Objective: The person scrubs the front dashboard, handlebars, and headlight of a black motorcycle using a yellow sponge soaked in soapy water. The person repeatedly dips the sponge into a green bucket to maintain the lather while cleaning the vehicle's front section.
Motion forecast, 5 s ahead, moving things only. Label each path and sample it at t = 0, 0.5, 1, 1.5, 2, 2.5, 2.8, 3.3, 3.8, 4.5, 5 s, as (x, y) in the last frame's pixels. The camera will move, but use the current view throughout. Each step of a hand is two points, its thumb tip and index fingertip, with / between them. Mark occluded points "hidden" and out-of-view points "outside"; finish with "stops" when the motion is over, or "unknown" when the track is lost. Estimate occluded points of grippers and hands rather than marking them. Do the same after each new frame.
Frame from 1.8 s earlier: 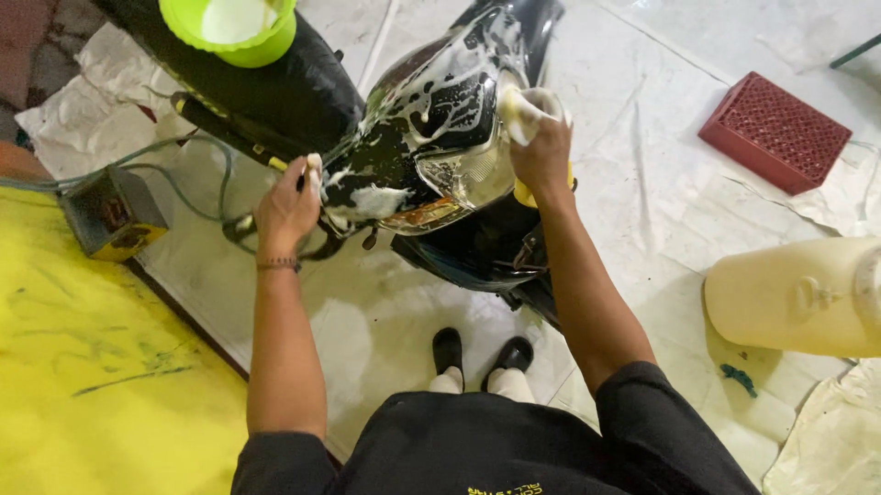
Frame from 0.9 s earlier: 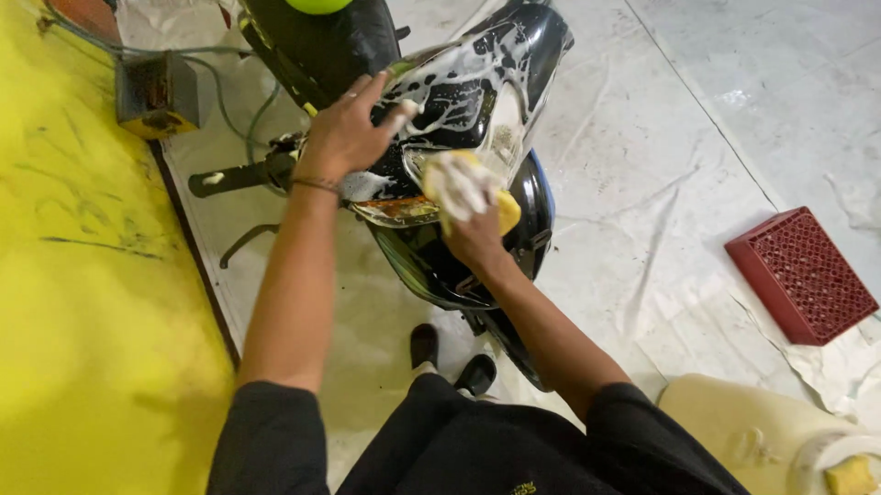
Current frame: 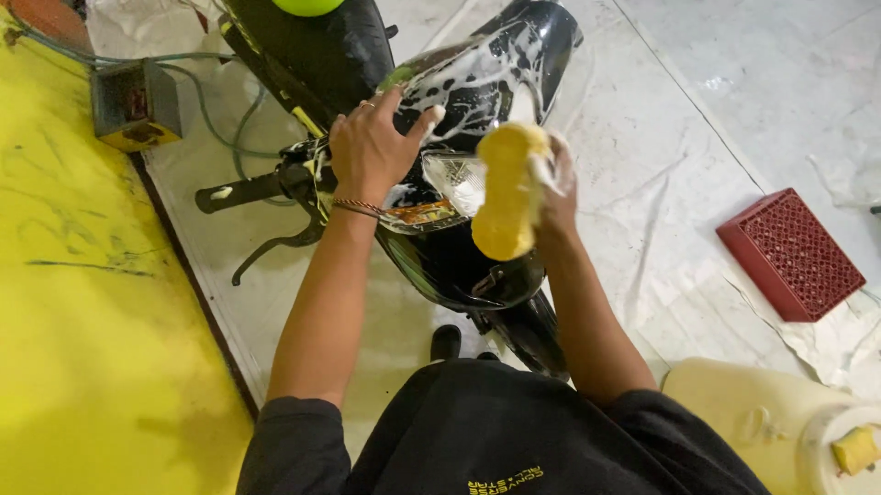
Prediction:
yellow sponge: (508, 190) (494, 202) (509, 162) (473, 238) (441, 249) (457, 249) (496, 229) (414, 277) (543, 158) (516, 173) (537, 129)
left hand: (435, 114)/(398, 88) (442, 111)/(404, 92) (439, 115)/(401, 94) (427, 128)/(393, 98) (414, 157)/(376, 113) (425, 153)/(380, 109) (424, 148)/(375, 108) (422, 149)/(374, 105) (526, 101)/(496, 41) (518, 71)/(505, 24) (510, 69)/(497, 33)
right hand: (535, 161)/(545, 135) (486, 197)/(503, 169) (515, 150)/(509, 149) (464, 228)/(463, 204) (429, 251)/(432, 227) (446, 241)/(448, 219) (495, 230)/(524, 205) (458, 249)/(470, 236) (530, 153)/(548, 144) (515, 174)/(518, 159) (526, 159)/(524, 148)

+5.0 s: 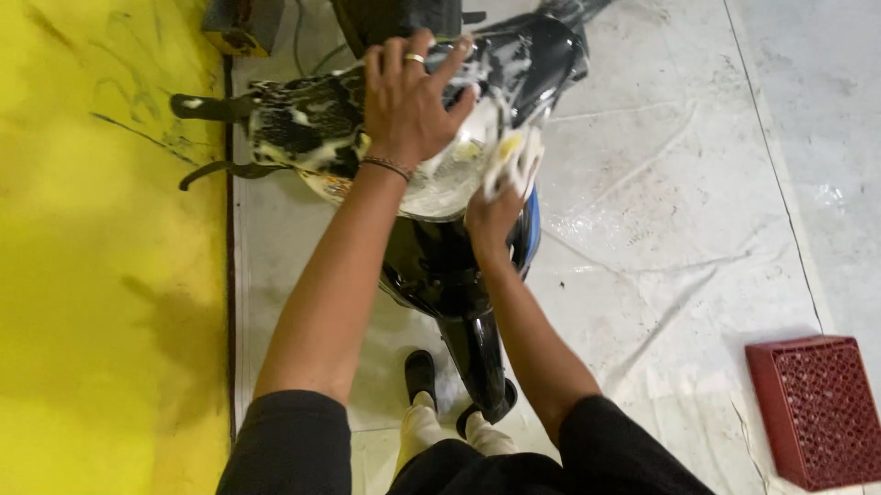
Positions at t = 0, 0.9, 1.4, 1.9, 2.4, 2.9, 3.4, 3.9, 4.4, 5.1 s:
yellow sponge: (509, 162) (425, 206) (401, 203) (346, 204) (418, 128) (340, 138) (302, 168) (274, 166) (291, 130) (220, 162)
left hand: (466, 82)/(461, 38) (404, 73)/(412, 24) (399, 92)/(412, 41) (371, 94)/(381, 55) (292, 92)/(311, 88) (272, 103)/(298, 98) (232, 65)/(293, 80) (215, 51)/(279, 63) (213, 75)/(255, 92) (171, 67)/(206, 114)
right hand: (485, 187)/(489, 176) (420, 191)/(431, 182) (409, 187)/(413, 175) (345, 209)/(356, 182) (400, 119)/(398, 100) (320, 126)/(321, 107) (278, 152)/(279, 137) (264, 161)/(252, 141) (263, 86)/(263, 80) (237, 140)/(242, 124)

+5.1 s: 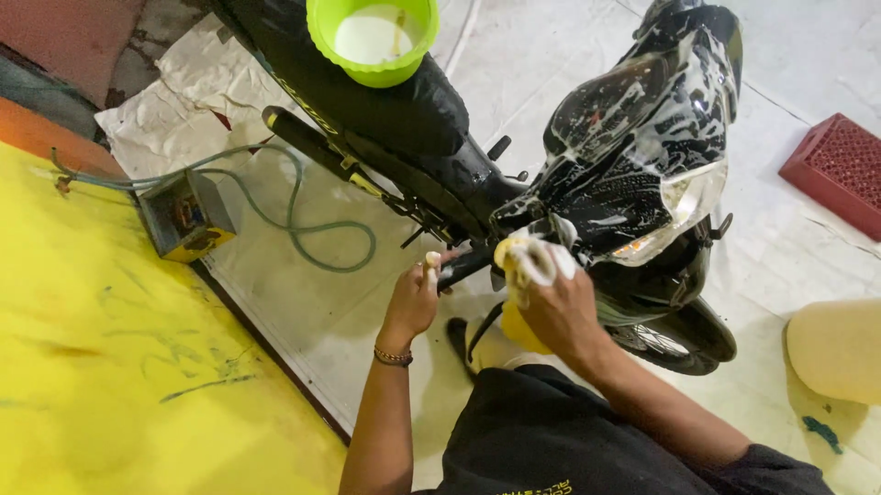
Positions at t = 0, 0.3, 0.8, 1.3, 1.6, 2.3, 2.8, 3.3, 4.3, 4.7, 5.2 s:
yellow sponge: (523, 292) (510, 312) (452, 317) (473, 342) (432, 390) (417, 383) (444, 395) (506, 348) (485, 304) (480, 311) (597, 318)
left hand: (432, 253)/(459, 271) (432, 283)/(454, 288) (379, 257)/(448, 275) (422, 261)/(463, 317) (432, 287)/(465, 342) (423, 346)/(461, 314) (437, 305)/(483, 316) (470, 240)/(491, 312) (531, 202)/(527, 264) (536, 216)/(529, 272) (557, 283)/(574, 303)
right hand: (516, 265)/(512, 249) (499, 283)/(497, 269) (451, 312)/(443, 293) (480, 324)/(483, 300) (445, 362)/(467, 347) (447, 360)/(470, 349) (468, 378)/(485, 367) (507, 287)/(515, 282) (501, 315)/(509, 338) (490, 294)/(484, 305) (620, 307)/(631, 314)

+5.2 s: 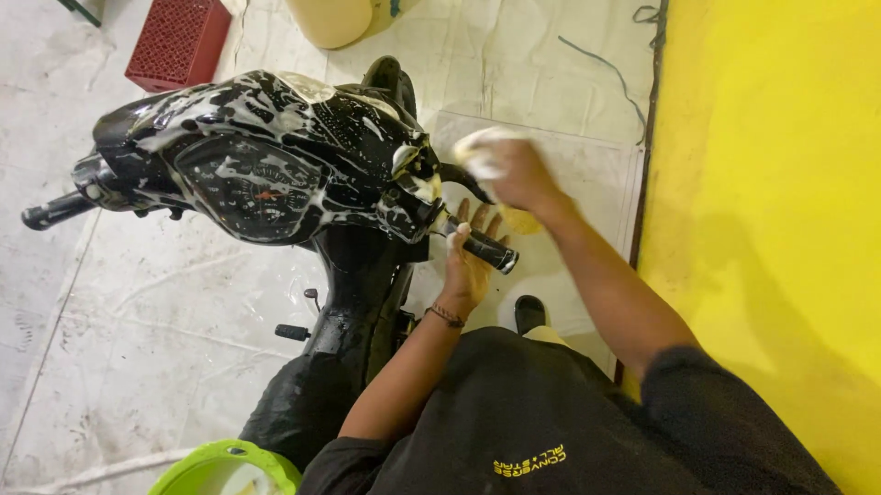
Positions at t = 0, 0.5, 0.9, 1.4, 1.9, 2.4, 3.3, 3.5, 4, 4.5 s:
yellow sponge: (497, 180) (513, 184) (515, 190) (524, 200) (520, 183) (523, 186) (577, 181) (531, 201) (557, 163) (433, 178)
left hand: (463, 225)/(469, 207) (467, 226)/(475, 216) (458, 225)/(469, 225) (462, 222)/(466, 199) (471, 222)/(478, 200) (466, 231)/(470, 215) (467, 214)/(469, 187) (465, 214)/(458, 211) (482, 255)/(450, 249) (458, 237)/(421, 219)
right hand: (482, 165)/(483, 156) (475, 190)/(469, 182) (477, 196)/(474, 195) (513, 205)/(506, 194) (488, 166)/(482, 161) (491, 163)/(483, 156) (565, 199)/(557, 193) (525, 221)/(512, 215) (563, 150)/(568, 90) (445, 216)/(415, 208)

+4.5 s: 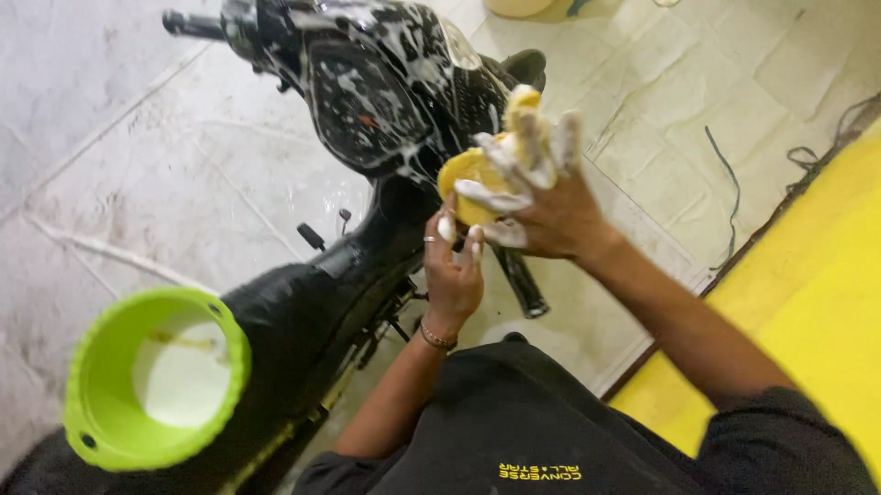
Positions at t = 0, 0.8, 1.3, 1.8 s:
yellow sponge: (489, 162) (487, 186) (484, 90) (519, 92)
left hand: (481, 229)/(456, 195) (384, 192)/(378, 137) (448, 188)/(415, 121) (472, 176)/(445, 125)
right hand: (481, 204)/(456, 182) (441, 189)/(433, 178) (469, 106)/(466, 80) (503, 118)/(481, 106)

